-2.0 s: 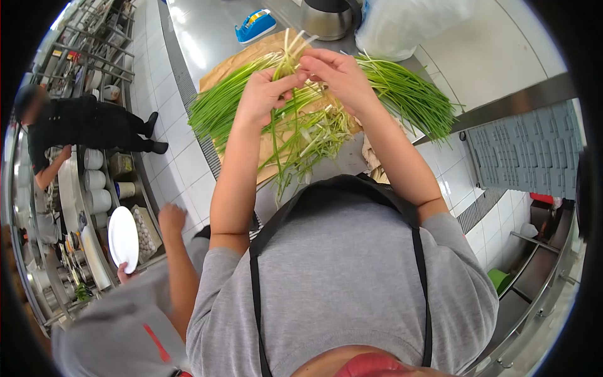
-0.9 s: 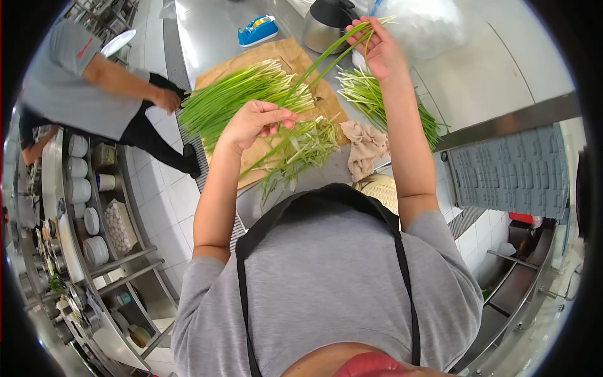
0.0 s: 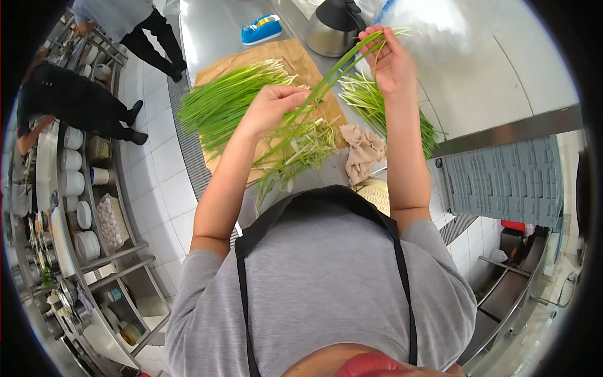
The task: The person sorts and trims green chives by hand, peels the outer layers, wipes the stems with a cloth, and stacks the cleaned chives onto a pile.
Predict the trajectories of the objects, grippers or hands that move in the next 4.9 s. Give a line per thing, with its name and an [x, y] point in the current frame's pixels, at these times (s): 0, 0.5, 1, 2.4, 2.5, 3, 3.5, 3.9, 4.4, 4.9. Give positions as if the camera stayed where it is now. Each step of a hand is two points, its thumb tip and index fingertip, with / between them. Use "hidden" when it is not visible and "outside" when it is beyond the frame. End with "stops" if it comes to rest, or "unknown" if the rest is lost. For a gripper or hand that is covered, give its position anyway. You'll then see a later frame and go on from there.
left hand: [307, 96]/[311, 95] [283, 86]/[285, 84] [292, 111]/[297, 116] [268, 136]/[267, 133] [266, 134]/[265, 132] [268, 136]/[262, 136] [270, 132]/[264, 134] [271, 134]/[264, 136] [262, 138]/[257, 136] [283, 134]/[278, 132]
right hand: [388, 31]/[377, 29] [386, 34]/[374, 34] [395, 38]/[386, 35] [387, 64]/[389, 62] [399, 54]/[399, 53] [403, 110]/[406, 109] [421, 104]/[417, 107] [403, 97]/[405, 95] [408, 100]/[408, 98] [395, 113]/[396, 111]

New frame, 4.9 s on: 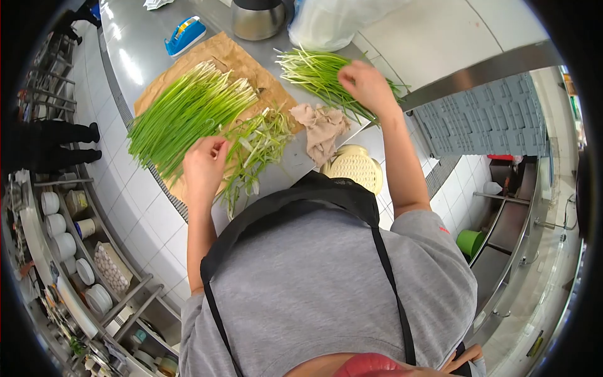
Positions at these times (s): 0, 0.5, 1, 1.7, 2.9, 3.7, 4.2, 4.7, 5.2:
beige cloth: [320, 129] [320, 129] [320, 129] [320, 129] [308, 114] [303, 133] stops
single green chive: hidden hidden hidden hidden hidden [233, 126] [246, 120] [233, 122] [239, 117]
left hand: [227, 142]/[223, 141] [238, 143]/[233, 139] [246, 151]/[245, 151] [223, 158]/[217, 160] [210, 140]/[206, 135] [230, 132]/[229, 125] [245, 123]/[244, 120] [232, 127]/[229, 127] [237, 120]/[236, 119]
right hand: [344, 81]/[344, 78] [315, 111]/[313, 105] [277, 132]/[278, 127] [242, 153]/[229, 139] [321, 132]/[322, 127] [269, 110]/[264, 103] [259, 88]/[258, 86] [266, 86]/[265, 85] [246, 109]/[245, 113]

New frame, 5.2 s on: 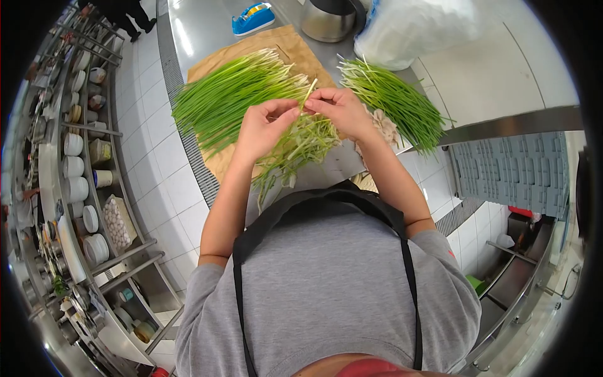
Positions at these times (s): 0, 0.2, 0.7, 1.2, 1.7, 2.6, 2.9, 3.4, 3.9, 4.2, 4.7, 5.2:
single green chive: [300, 109] [298, 112] [288, 111] [294, 116] [306, 118] [283, 107] [274, 105] [292, 114] [294, 101] [275, 88] [280, 80] [296, 85]
left hand: [297, 111]/[296, 110] [296, 115]/[295, 114] [287, 108]/[287, 107] [289, 117]/[288, 114] [305, 125]/[302, 124] [281, 104]/[285, 105] [274, 105]/[274, 98] [286, 112]/[283, 110] [291, 104]/[290, 101] [274, 91]/[278, 92] [277, 82]/[280, 83] [291, 92]/[291, 93]
right hand: [308, 103]/[306, 107] [314, 101]/[314, 102] [311, 135]/[319, 125] [330, 122]/[343, 125] [344, 103]/[344, 106] [322, 133]/[323, 126] [357, 97]/[360, 96] [324, 115]/[325, 108] [319, 97]/[314, 92] [323, 127]/[316, 120] [311, 140]/[301, 121] [327, 58]/[319, 56]

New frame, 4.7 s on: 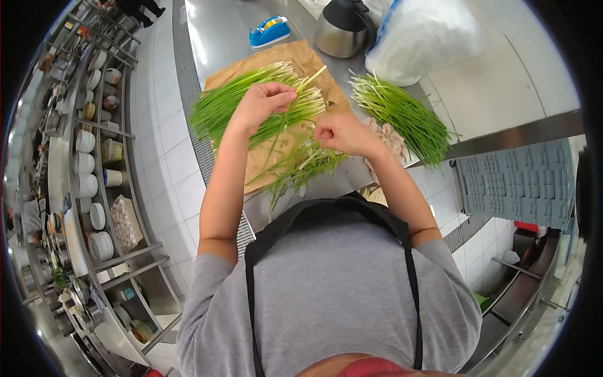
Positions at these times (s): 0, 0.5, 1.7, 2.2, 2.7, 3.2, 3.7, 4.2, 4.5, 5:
single green chive: [296, 92] [311, 97] [339, 101] hidden hidden hidden hidden hidden hidden hidden
single green chive: hidden hidden hidden hidden hidden [300, 123] [295, 132] [302, 124] [305, 125] [312, 123]
left hand: [292, 94]/[296, 95] [305, 103]/[305, 105] [298, 128]/[307, 137] [289, 125]/[287, 118] [289, 117]/[287, 113] [296, 127]/[293, 122] [288, 144]/[284, 134] [303, 122]/[301, 118] [302, 125]/[301, 122] [309, 124]/[313, 128]
right hand: [322, 150]/[313, 132] [339, 73]/[332, 71] [411, 66]/[403, 65] [447, 62]/[443, 55] [317, 112]/[317, 109] [324, 113]/[326, 110] [337, 94]/[338, 92] [338, 100]/[334, 92] [329, 111]/[324, 99] [321, 105]/[315, 102]

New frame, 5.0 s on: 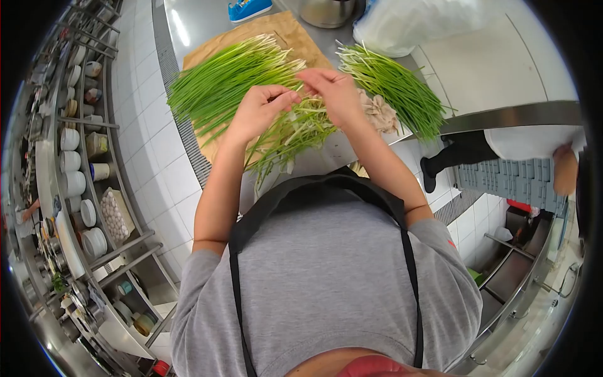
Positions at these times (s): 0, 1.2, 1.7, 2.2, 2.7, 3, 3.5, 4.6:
single green chive: [297, 95] [275, 101] [420, 45] hidden hidden hidden hidden hidden
single green chive: hidden hidden hidden hidden [378, 91] [375, 86] [369, 71] [322, 53]
left hand: [293, 97]/[298, 100] [270, 101]/[274, 107] [282, 117]/[279, 117] [349, 88]/[345, 93] [373, 80]/[370, 84] [364, 71]/[361, 74] [365, 56]/[362, 60] [248, 42]/[255, 43]
right hand: [305, 76]/[300, 73] [287, 109]/[282, 105] [424, 47]/[419, 44] [377, 94]/[379, 91] [390, 100]/[393, 99] [399, 99]/[401, 95] [381, 81]/[378, 81] [377, 78]/[376, 68]

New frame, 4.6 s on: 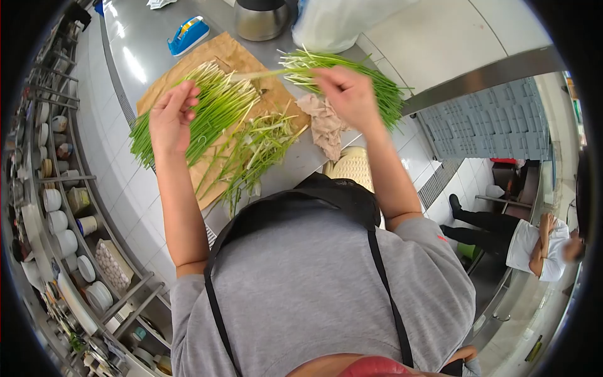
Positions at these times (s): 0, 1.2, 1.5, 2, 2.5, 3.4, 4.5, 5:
beige cloth: [324, 123] [324, 123] [324, 123] [328, 129] [300, 121] [270, 117] [333, 118] [381, 132]
single green chive: [254, 74] [230, 135] [236, 127] [214, 115] [232, 99] [238, 120] [82, 182] [224, 143]
left hand: [183, 83]/[191, 81] [227, 140]/[223, 137] [228, 134]/[228, 130] [213, 118]/[214, 110] [231, 105]/[236, 101] [234, 130]/[231, 123] [31, 217]/[29, 201] [234, 145]/[229, 143]
right hand: [316, 84]/[313, 74] [270, 100]/[270, 96] [255, 100]/[248, 89] [347, 111]/[342, 112] [326, 94]/[325, 89] [260, 115]/[265, 110] [316, 120]/[305, 104] [383, 113]/[366, 109]

